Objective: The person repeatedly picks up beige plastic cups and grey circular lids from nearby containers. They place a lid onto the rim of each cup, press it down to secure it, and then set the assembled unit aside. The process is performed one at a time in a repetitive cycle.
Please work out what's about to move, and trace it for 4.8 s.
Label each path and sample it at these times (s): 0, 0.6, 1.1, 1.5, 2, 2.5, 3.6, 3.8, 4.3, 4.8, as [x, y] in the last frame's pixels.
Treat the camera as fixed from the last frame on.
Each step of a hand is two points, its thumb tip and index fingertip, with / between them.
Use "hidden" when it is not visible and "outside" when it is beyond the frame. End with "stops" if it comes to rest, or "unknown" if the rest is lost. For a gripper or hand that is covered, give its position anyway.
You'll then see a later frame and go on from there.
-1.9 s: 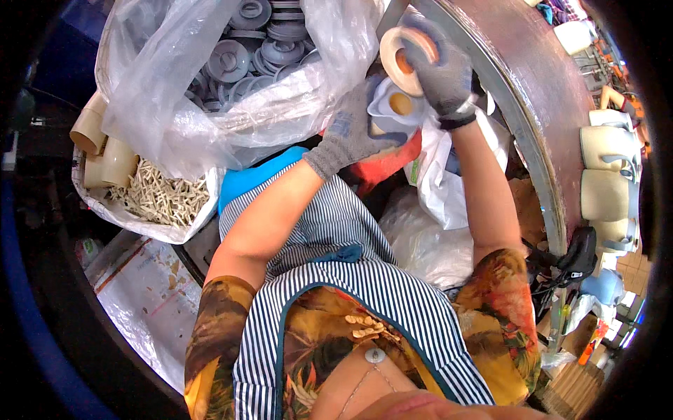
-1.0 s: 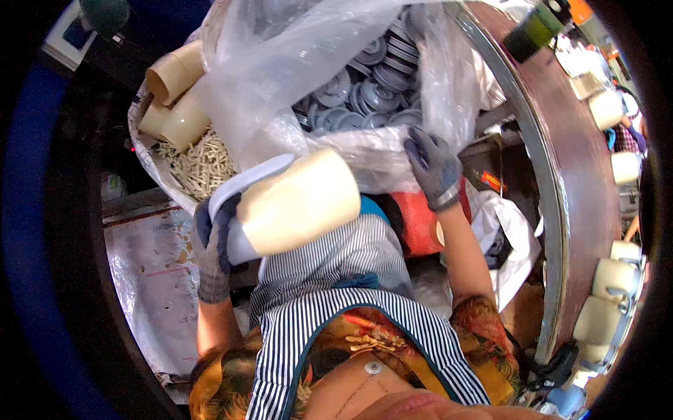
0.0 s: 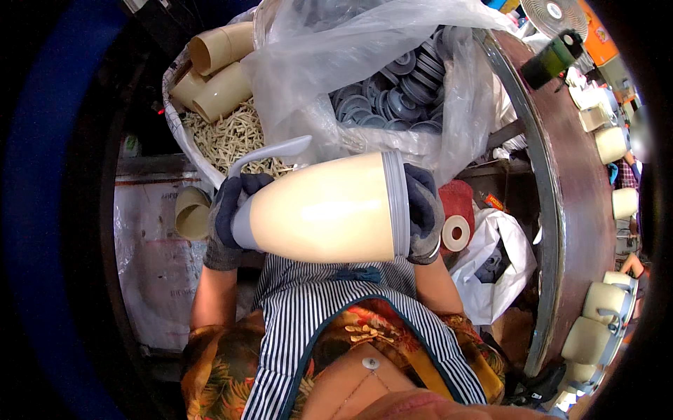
beige jug with grey handle: [316, 208] [341, 239] [331, 258] [338, 243] [346, 240] [324, 279] [596, 308] hidden hidden hidden
beige plastic cup body: [192, 213] [192, 213] [192, 213] [192, 213] [192, 213] [192, 213] [191, 214] [206, 199] [370, 220] [355, 234]
grey circular lid: [397, 205] [429, 238] [415, 262] [418, 237] [424, 238] [378, 303] hidden hidden hidden hidden
left hand: [232, 178]/[254, 190] [246, 210]/[256, 194] [268, 240]/[254, 209] [262, 223]/[262, 194] [263, 205]/[270, 192] [269, 205]/[290, 211] [181, 226]/[183, 223] [180, 244]/[185, 223] [359, 285]/[377, 256] [355, 283]/[364, 257]
right hand: [392, 219]/[396, 174] [398, 244]/[409, 211] [404, 256]/[411, 233] [431, 228]/[437, 191] [441, 231]/[430, 184] [379, 329]/[381, 269] [588, 237]/[603, 234] [427, 245]/[470, 191] [355, 262]/[413, 210] [349, 283]/[381, 219]

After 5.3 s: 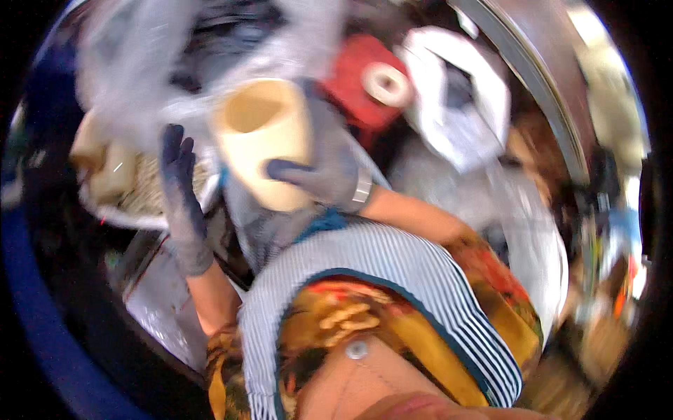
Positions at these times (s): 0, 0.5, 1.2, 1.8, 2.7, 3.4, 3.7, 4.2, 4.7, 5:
beige plastic cup body: [266, 142] [278, 186] [278, 187] [272, 187] [283, 179] [272, 181] [277, 180] [297, 181] [294, 188] [269, 152]
grey spout top with handle: hidden hidden hidden [441, 172] [381, 64] [251, 106] [258, 101] [277, 113] [268, 128] [213, 95]
beige ring-shaped disc: [386, 84] [386, 84] [386, 84] [386, 84] [386, 84] [386, 84] [386, 84] [386, 84] [386, 84] [385, 68]
left hand: [184, 152]/[177, 124] [210, 135]/[246, 117] [213, 141]/[235, 120] [211, 147]/[231, 130] [254, 129]/[266, 113] [213, 106]/[254, 89] [233, 104]/[266, 96] [278, 152]/[274, 114] [264, 143]/[261, 128] [215, 127]/[208, 100]
right hand: [275, 174]/[293, 94] [462, 207]/[465, 205] [470, 204]/[465, 188] [431, 192]/[443, 187] [421, 92]/[418, 76] [286, 77]/[295, 85] [286, 76]/[299, 88] [309, 94]/[310, 97] [317, 103]/[309, 84] [371, 89]/[379, 61]

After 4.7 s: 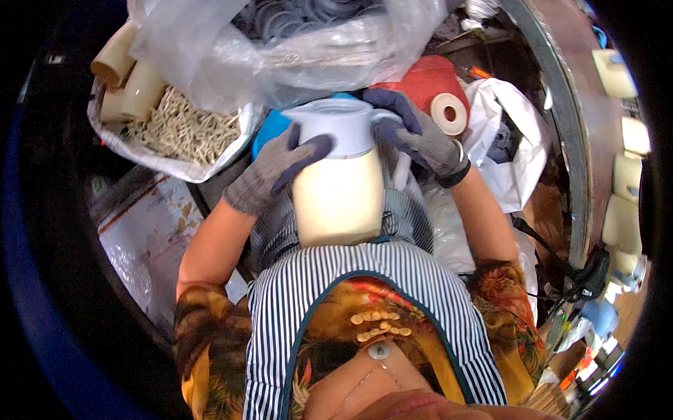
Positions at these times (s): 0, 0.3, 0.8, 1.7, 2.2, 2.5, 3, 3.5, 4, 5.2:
beige plastic cup body: [338, 196] [338, 157] [445, 105] [429, 92] [324, 79] [271, 151] [255, 143] [266, 152] [292, 172] [309, 172]
grey spout top with handle: [334, 126] [304, 71] [466, 65] [470, 70] [246, 110] [201, 191] [190, 198] [208, 216] [217, 224] [223, 254]
grey circular lid: hidden hidden hidden hidden hidden hidden [373, 59] [386, 142] [368, 138] [392, 126]
beige ring-shaped disc: [449, 113] [450, 107] [540, 136] [553, 79] [506, 92] [482, 100] [449, 112] stops
left hand: [327, 141]/[318, 119] [292, 108]/[283, 70] [458, 104]/[452, 39] [452, 62]/[441, 8] [259, 110]/[240, 79] [186, 181]/[184, 168] [168, 182]/[177, 170] [185, 195]/[193, 179] [190, 187]/[214, 184] [201, 235]/[191, 200]
right hand: [389, 120]/[383, 96] [428, 120]/[447, 98] [558, 135]/[570, 112] [576, 83]/[578, 73] [431, 95]/[441, 76] [321, 32]/[318, 16] [382, 33]/[382, 22] [397, 158]/[388, 122] [376, 139]/[368, 99] [356, 137]/[356, 95]

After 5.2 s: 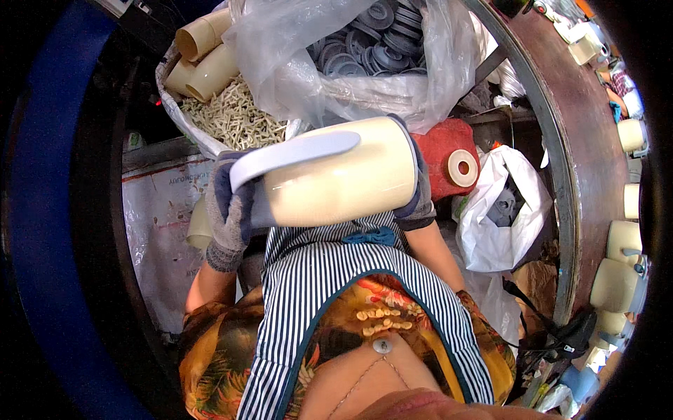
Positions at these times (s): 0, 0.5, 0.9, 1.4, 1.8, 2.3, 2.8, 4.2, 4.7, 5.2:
beige plastic cup body: [339, 178] [335, 188] [329, 220] [343, 204] hidden hidden hidden hidden hidden hidden
beige plastic cup body: [199, 224] [199, 224] [199, 224] [199, 224] [213, 230] [217, 179] [343, 148] [352, 203] [347, 199] [364, 198]
grey circular lid: [411, 163] [408, 178] [394, 219] [362, 148] hidden hidden hidden hidden hidden hidden
left hand: [247, 184]/[246, 160] [244, 182]/[248, 164] [252, 166]/[272, 171] [318, 171]/[312, 120] [192, 231]/[188, 241] [192, 208]/[203, 193] [354, 194]/[358, 157] [322, 125]/[347, 129] [298, 125]/[319, 119] [331, 135]/[352, 126]
right hand: [381, 165]/[389, 133] [398, 167]/[394, 147] [395, 212]/[397, 197] [399, 159]/[405, 122] [523, 183]/[531, 165] [475, 158]/[486, 124] [340, 196]/[374, 134] [444, 308]/[451, 308] [399, 333]/[404, 326] [458, 282]/[456, 277]

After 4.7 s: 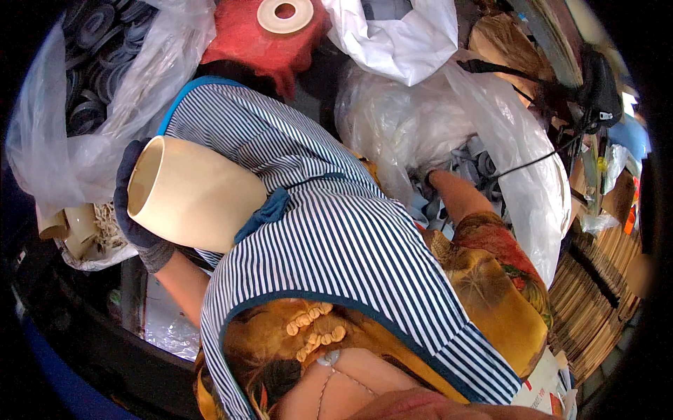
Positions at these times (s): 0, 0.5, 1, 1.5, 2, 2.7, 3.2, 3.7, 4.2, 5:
beige plastic cup body: [196, 194] [190, 190] [188, 191] [209, 174] [208, 172] [217, 175] [214, 191] [171, 76] [256, 28] [238, 10]
grey spout top with handle: hidden [392, 104] [385, 83] [141, 116] [156, 107] [165, 113] [163, 138] [128, 25] outside outside
beige ring-shaped disc: [285, 13] [285, 13] [285, 13] [285, 13] [285, 13] [285, 13] [285, 13] [320, 6] hidden outside
left hand: [114, 202]/[123, 166] [124, 183]/[133, 142] [131, 172]/[145, 138] [158, 147]/[165, 121] [115, 136]/[150, 107] [181, 155]/[144, 122] [156, 161]/[157, 135] [152, 58]/[100, 36] [259, 7]/outside outside
right hand: [415, 185]/[414, 174] [417, 101]/[411, 97] [414, 73]/[410, 73] [148, 71]/[156, 79] [152, 68]/[166, 75] [176, 76]/[177, 68] [190, 102]/[179, 82] outside unknown

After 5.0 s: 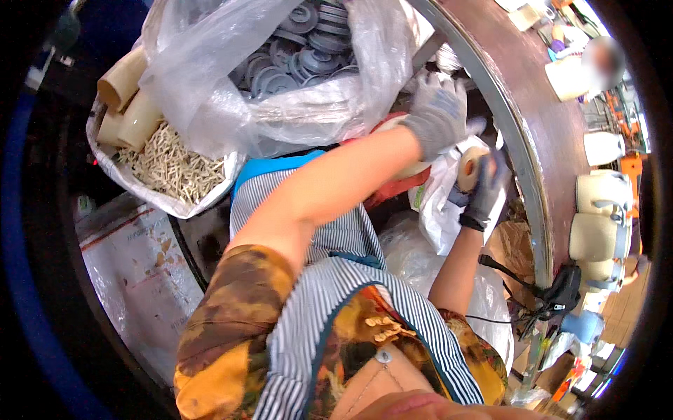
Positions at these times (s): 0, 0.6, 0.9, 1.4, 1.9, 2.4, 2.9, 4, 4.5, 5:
beige plastic cup body: [405, 147] [244, 163] [252, 171] [244, 168] [257, 202] [267, 215] [286, 210] [286, 215] [500, 181] hidden
grey spout top with handle: [463, 124] [193, 214] [203, 217] [199, 223] [193, 253] [193, 243] [198, 250] [199, 239] hidden hidden
grey circular lid: hidden hidden hidden [339, 180] [327, 160] [340, 195] [366, 189] [362, 204] hidden hidden
beige ring-shaped disc: [472, 168] [406, 169] stops
left hand: [475, 115]/[453, 82] [187, 195]/[176, 176] [191, 198]/[188, 185] [185, 203]/[183, 183] [167, 217]/[190, 216] [178, 193]/[198, 205] [190, 219]/[194, 202] [198, 200]/[214, 186] [183, 150]/[165, 94] [197, 178]/[199, 163]
right hand: [486, 158]/[497, 150] [336, 71]/[330, 57] [330, 71]/[326, 57] [346, 216]/[341, 181] [337, 168]/[331, 132] [340, 202]/[340, 161] [332, 213]/[337, 173] [351, 218]/[346, 180] [546, 206]/[563, 198] [543, 222]/[551, 194]

